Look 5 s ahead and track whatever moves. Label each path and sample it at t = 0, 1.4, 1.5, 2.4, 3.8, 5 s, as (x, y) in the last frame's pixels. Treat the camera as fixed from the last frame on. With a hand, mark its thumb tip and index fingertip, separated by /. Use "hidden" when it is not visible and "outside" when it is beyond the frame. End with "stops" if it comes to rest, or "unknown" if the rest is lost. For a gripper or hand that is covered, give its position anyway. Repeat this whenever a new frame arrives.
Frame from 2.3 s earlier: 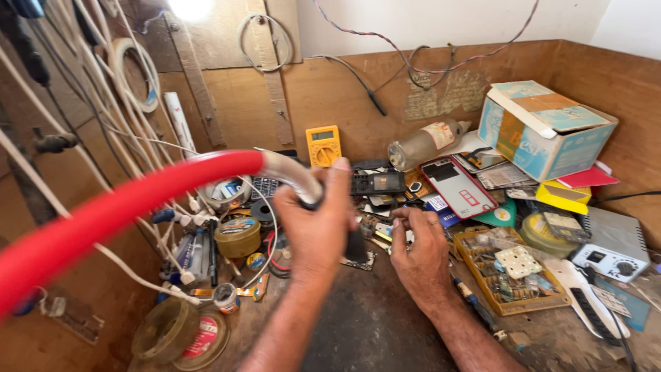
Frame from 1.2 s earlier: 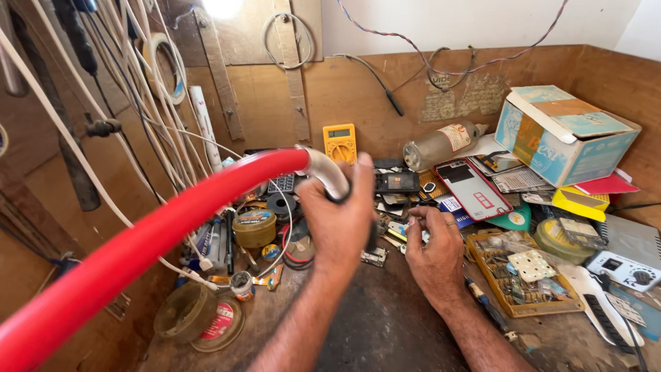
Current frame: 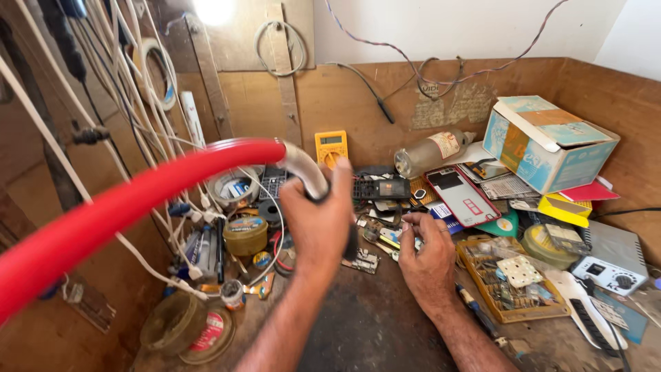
hot air gun with red hose: (315, 186) (325, 168) (324, 166) (317, 176) (336, 182) (309, 168)
left hand: (349, 160)/(355, 193) (353, 148)/(354, 177) (347, 144)/(349, 182) (345, 155)/(349, 190) (362, 158)/(360, 191) (334, 156)/(339, 184)

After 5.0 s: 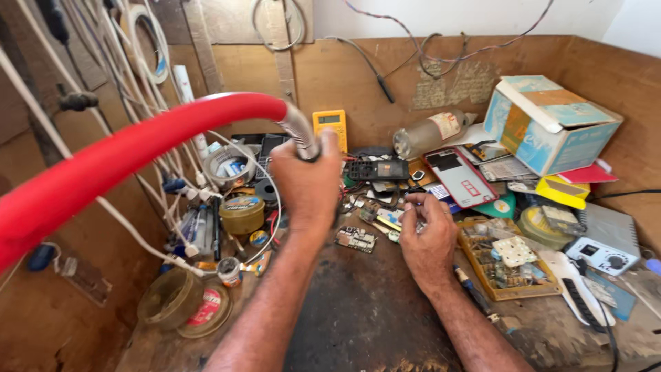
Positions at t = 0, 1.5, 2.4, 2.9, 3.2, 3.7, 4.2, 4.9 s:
hot air gun with red hose: (307, 147) (328, 139) (322, 148) (312, 146) (311, 143) (322, 144) (338, 159) (313, 158)
left hand: (332, 134)/(337, 163) (352, 122)/(357, 153) (346, 135)/(352, 164) (336, 132)/(342, 162) (344, 127)/(347, 162) (352, 127)/(353, 163) (362, 137)/(356, 170) (345, 136)/(346, 170)

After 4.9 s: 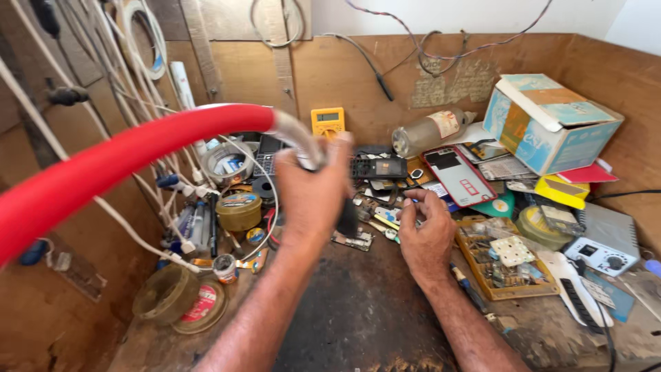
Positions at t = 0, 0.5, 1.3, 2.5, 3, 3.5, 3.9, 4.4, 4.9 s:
hot air gun with red hose: (310, 156) (304, 156) (324, 156) (329, 164) (314, 158) (309, 158) (326, 152) (324, 162) (313, 154)
left hand: (342, 134)/(343, 168) (338, 138)/(339, 170) (357, 137)/(354, 174) (354, 138)/(350, 174) (341, 132)/(344, 168) (336, 138)/(342, 169) (352, 134)/(354, 168) (350, 137)/(349, 173) (344, 134)/(346, 165)

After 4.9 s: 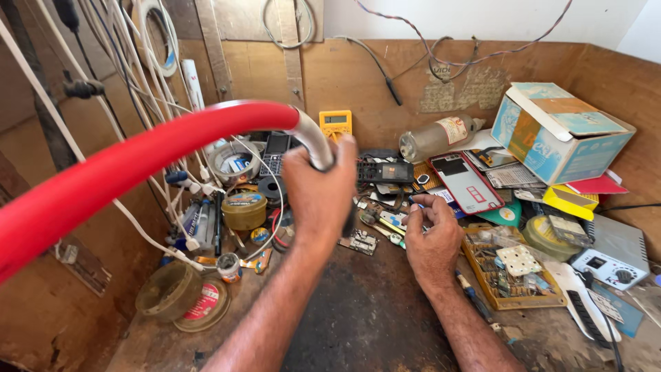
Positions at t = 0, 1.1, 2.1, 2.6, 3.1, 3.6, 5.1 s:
hot air gun with red hose: (320, 155) (331, 160) (331, 159) (310, 156) (288, 158) (290, 159) (335, 156)
left hand: (352, 136)/(353, 167) (355, 137)/(354, 172) (360, 141)/(363, 173) (342, 138)/(344, 170) (320, 135)/(313, 173) (324, 137)/(318, 173) (366, 135)/(364, 166)
right hand: (415, 206)/(416, 203) (415, 207)/(416, 203) (415, 207)/(415, 203) (409, 212)/(411, 205) (371, 254)/(373, 217) (365, 251)/(368, 216) (404, 223)/(409, 217)

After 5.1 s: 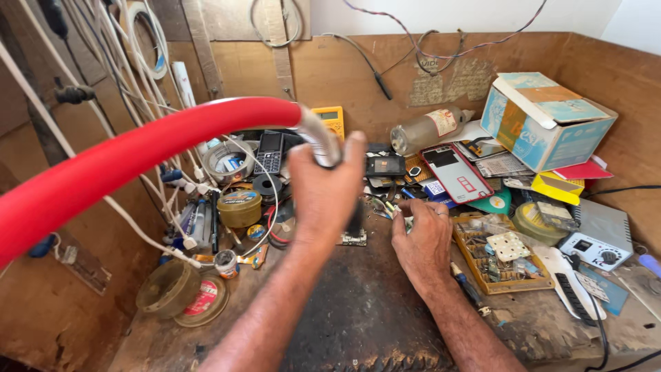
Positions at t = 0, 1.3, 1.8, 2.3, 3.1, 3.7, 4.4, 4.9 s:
hot air gun with red hose: (326, 152) (287, 151) (296, 147) (321, 146) (323, 155) (328, 148) (305, 154) (285, 153)
left hand: (356, 130)/(355, 161) (318, 135)/(318, 173) (332, 130)/(334, 163) (347, 131)/(347, 165) (344, 136)/(345, 166) (355, 130)/(354, 161) (336, 132)/(341, 162) (318, 136)/(321, 168)

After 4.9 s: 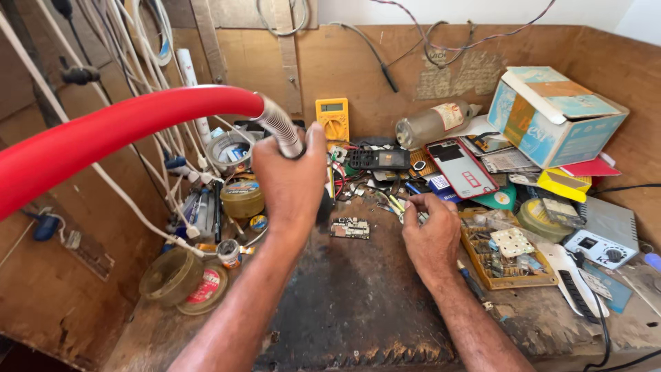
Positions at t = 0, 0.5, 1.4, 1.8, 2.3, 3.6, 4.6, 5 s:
hot air gun with red hose: (289, 144) (289, 143) (329, 144) (328, 138) (330, 146) (336, 141) (302, 142) (312, 146)
left hand: (323, 126)/(325, 159) (322, 129)/(322, 161) (357, 121)/(358, 154) (357, 124)/(358, 157) (354, 126)/(353, 157) (363, 124)/(364, 157) (331, 127)/(331, 157) (341, 128)/(344, 157)

